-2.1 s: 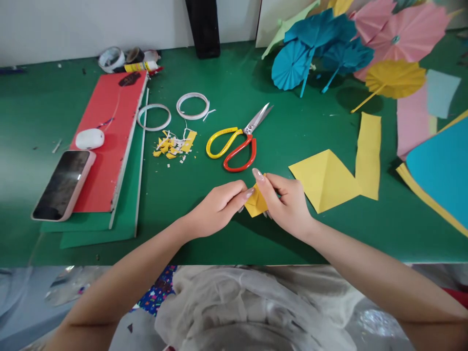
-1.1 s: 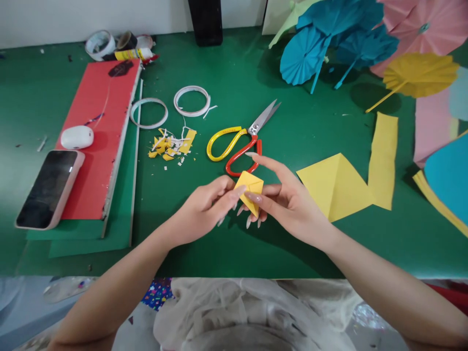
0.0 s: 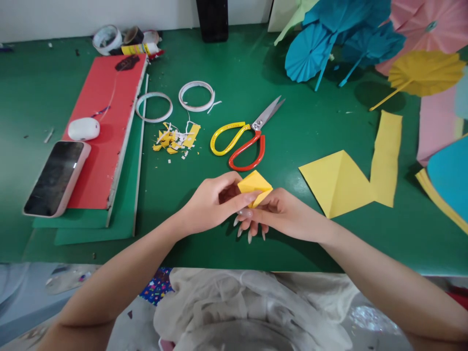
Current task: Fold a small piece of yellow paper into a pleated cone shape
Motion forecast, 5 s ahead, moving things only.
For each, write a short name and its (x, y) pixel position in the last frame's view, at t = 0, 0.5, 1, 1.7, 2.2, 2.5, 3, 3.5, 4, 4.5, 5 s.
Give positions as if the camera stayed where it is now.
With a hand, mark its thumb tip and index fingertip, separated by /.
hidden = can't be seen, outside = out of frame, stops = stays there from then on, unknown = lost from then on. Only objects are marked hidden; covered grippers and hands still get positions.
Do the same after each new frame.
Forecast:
small folded yellow paper: (255, 187) (253, 199) (250, 193) (245, 188) (253, 252) (254, 241) (258, 227) (280, 227) (318, 264) (285, 274) (288, 286)
left hand: (255, 195)/(240, 200) (264, 214)/(253, 215) (261, 196)/(252, 194) (242, 195)/(244, 183) (250, 252)/(256, 234) (255, 248)/(260, 220) (266, 233)/(266, 207) (284, 243)/(279, 225) (271, 274)/(268, 220) (290, 280)/(280, 246) (292, 281)/(286, 248)
right hand: (238, 216)/(241, 225) (239, 229)/(240, 244) (238, 220)/(238, 234) (257, 198)/(252, 188) (263, 256)/(269, 249) (266, 234)/(248, 218) (263, 203)/(254, 194) (271, 200)/(259, 191) unknown

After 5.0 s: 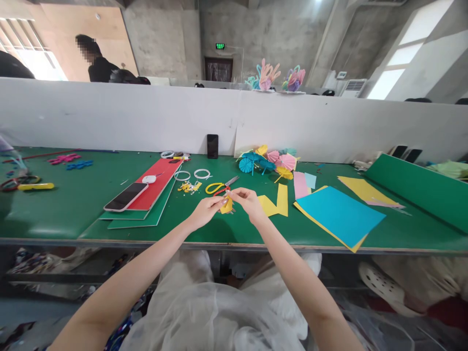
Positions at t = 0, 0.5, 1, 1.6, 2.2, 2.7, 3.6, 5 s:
small folded yellow paper: (227, 205) (225, 206) (221, 218) (219, 221) (201, 195) (223, 202) (224, 194) (225, 198)
left hand: (227, 201)/(231, 208) (223, 198)/(228, 201) (227, 200)/(224, 206) (230, 206)/(217, 210) (212, 179)/(205, 187) (230, 188)/(224, 198) (225, 200)/(214, 201) (220, 192)/(219, 199)
right hand: (228, 192)/(229, 196) (229, 195)/(228, 197) (225, 208)/(224, 208) (224, 215)/(221, 212) (220, 255)/(218, 256) (219, 197)/(219, 205) (225, 188)/(223, 199) unknown

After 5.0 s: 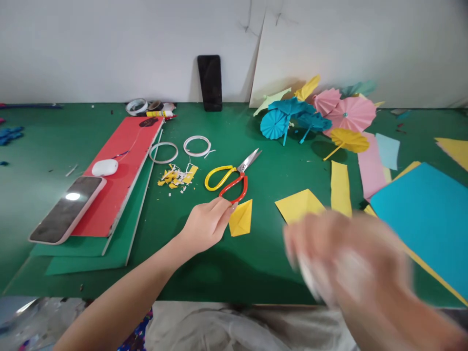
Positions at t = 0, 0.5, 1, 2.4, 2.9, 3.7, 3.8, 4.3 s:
small folded yellow paper: (241, 218) (245, 224) (226, 202) (243, 211) (242, 212) (233, 196) stops
left hand: (231, 207)/(230, 216) (235, 214)/(232, 223) (215, 194)/(212, 210) (225, 206)/(228, 218) (226, 208)/(228, 218) (222, 200)/(217, 214) (220, 199)/(217, 211) (220, 197)/(234, 182)

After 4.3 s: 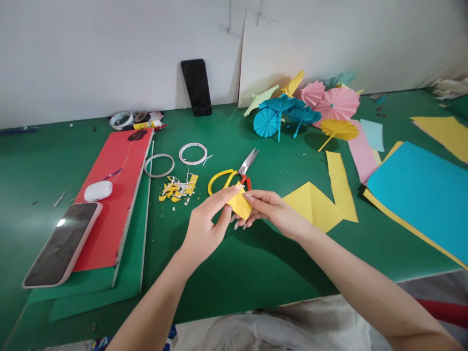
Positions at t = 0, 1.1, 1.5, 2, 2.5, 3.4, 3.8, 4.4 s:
small folded yellow paper: (241, 203) (230, 210) (237, 203) (244, 205) (236, 224) (238, 221) (238, 213) (237, 207)
left hand: (229, 206)/(241, 189) (223, 211)/(233, 195) (228, 207)/(245, 190) (245, 220)/(249, 186) (239, 211)/(249, 203) (237, 202)/(229, 218) (237, 204)/(231, 219) (235, 201)/(226, 217)
right hand: (244, 196)/(236, 205) (234, 210)/(225, 219) (238, 205)/(229, 210) (240, 203)/(233, 205) (232, 223)/(229, 231) (233, 214)/(238, 231) (235, 208)/(242, 223) (234, 209)/(243, 225)

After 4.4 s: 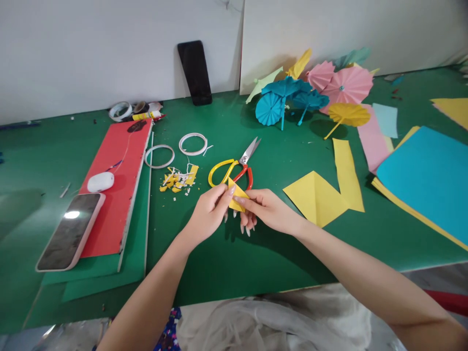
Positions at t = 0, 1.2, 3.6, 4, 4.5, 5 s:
small folded yellow paper: (237, 196) (245, 201) (212, 195) (217, 197) (214, 202) (208, 204)
left hand: (234, 191)/(226, 207) (239, 202)/(242, 210) (209, 174)/(204, 193) (215, 177)/(210, 196) (217, 180)/(216, 189) (215, 182)/(212, 192)
right hand: (233, 197)/(243, 214) (238, 195)/(242, 212) (213, 210)/(226, 173) (221, 199)/(218, 188) (226, 191)/(220, 182) (219, 209)/(210, 195)

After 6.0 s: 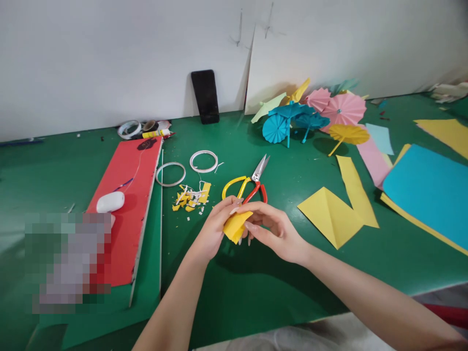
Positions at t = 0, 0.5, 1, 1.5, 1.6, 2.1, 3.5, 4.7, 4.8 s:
small folded yellow paper: (236, 225) (235, 225) (236, 225) (237, 225) (238, 226) (249, 207) (252, 216) (249, 215) (248, 210)
left hand: (244, 204)/(238, 214) (240, 205)/(237, 212) (237, 205)/(236, 211) (239, 204)/(237, 211) (241, 203)/(238, 211) (246, 202)/(252, 192) (243, 205)/(230, 179) (239, 200)/(233, 178) (243, 200)/(232, 176)
right hand: (247, 226)/(237, 216) (246, 233)/(235, 213) (246, 234)/(235, 212) (248, 228)/(236, 212) (250, 224)/(238, 212) (259, 207)/(250, 189) (258, 215)/(240, 194) (247, 222)/(234, 194) (250, 220)/(237, 191)

